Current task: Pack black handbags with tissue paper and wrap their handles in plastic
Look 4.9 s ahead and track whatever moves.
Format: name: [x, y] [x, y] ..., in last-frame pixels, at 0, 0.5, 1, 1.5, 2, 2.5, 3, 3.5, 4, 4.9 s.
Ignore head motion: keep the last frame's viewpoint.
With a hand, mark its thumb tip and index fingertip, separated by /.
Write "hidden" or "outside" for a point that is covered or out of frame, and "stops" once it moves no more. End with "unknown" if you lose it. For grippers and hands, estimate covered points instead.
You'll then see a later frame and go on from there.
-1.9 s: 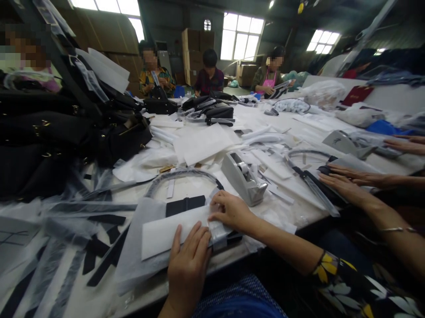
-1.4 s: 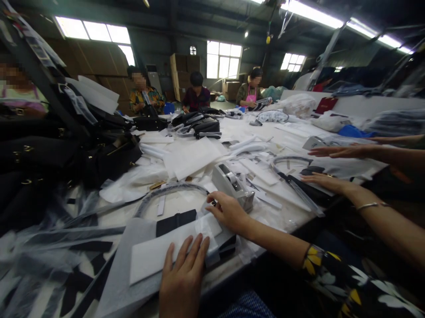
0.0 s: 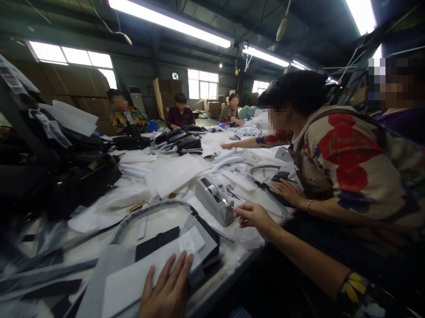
black handbag wrapped in tissue: [156, 264] [154, 269] [149, 273] [150, 272] [149, 268] [151, 269] [151, 269] [157, 266] [149, 262] [112, 237]
translucent wrapping strip: [190, 252] [186, 254] [171, 249] [172, 247] [171, 246] [177, 252] [180, 262] [176, 264] [176, 264] [112, 225]
piece of clear tape: [232, 208] [215, 234] [183, 243] [185, 246] [185, 238] hidden hidden hidden hidden hidden
left hand: [175, 279]/[192, 258] [182, 278]/[192, 256] [185, 278]/[190, 255] [189, 277]/[192, 256] [187, 278]/[191, 255] [179, 278]/[192, 256] [181, 279]/[190, 256] outside/[143, 286] outside/[136, 290] [92, 297]/[56, 284]
right hand: [233, 208]/[234, 213] [215, 236]/[216, 238] [186, 247]/[187, 245] [186, 244]/[186, 238] [184, 242]/[185, 228] [178, 227]/[174, 223] [174, 250]/[169, 230] [182, 304]/[173, 291] outside [200, 231]/[202, 233]

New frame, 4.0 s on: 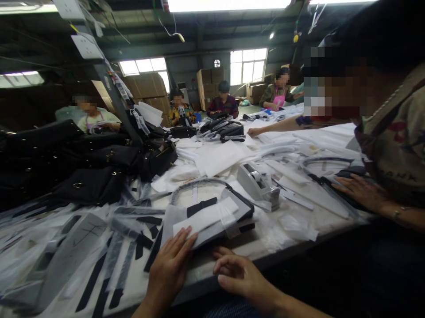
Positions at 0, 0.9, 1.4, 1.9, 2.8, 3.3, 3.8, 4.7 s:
black handbag wrapped in tissue: [203, 220] [179, 197] [184, 197] [185, 197] [219, 229] [219, 229] [219, 224] [221, 221]
translucent wrapping strip: hidden [255, 227] [239, 248] [226, 222] [200, 207] [186, 199] [192, 190] [211, 244]
translucent wrapping strip: [228, 218] [185, 184] [190, 186] [190, 186] hidden hidden hidden [241, 214]
left hand: [187, 252]/[195, 234] [171, 229]/[154, 215] [172, 231]/[159, 214] [173, 232]/[161, 215] [210, 260]/[223, 246] [222, 262]/[228, 248] [223, 262]/[227, 241] [212, 263]/[216, 243]
right hand: [220, 285]/[215, 274] [242, 211]/[244, 213] [227, 223]/[222, 214] [215, 189]/[214, 183] [215, 220]/[211, 221] [176, 192]/[177, 187] [190, 193]/[191, 194] [218, 251]/[204, 255]

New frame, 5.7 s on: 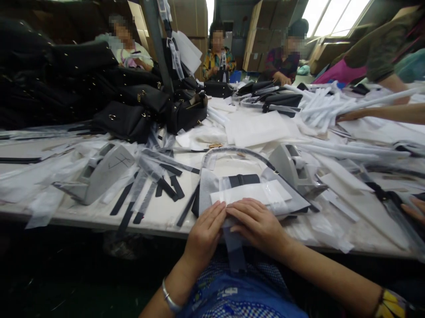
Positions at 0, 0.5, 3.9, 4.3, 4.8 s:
translucent wrapping strip: [229, 216] [227, 200] [226, 200] [219, 199] [223, 197]
right hand: [235, 227]/[228, 211] [234, 219]/[226, 209] [235, 190]/[238, 187] [223, 196]/[225, 196] [225, 189]/[226, 182]

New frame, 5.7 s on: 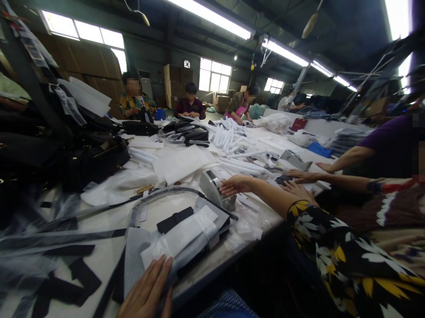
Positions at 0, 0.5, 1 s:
piece of clear tape: [219, 185] [236, 197] [236, 210]
right hand: [219, 181]/[221, 187] [237, 196]/[238, 200] [239, 212]/[237, 211]

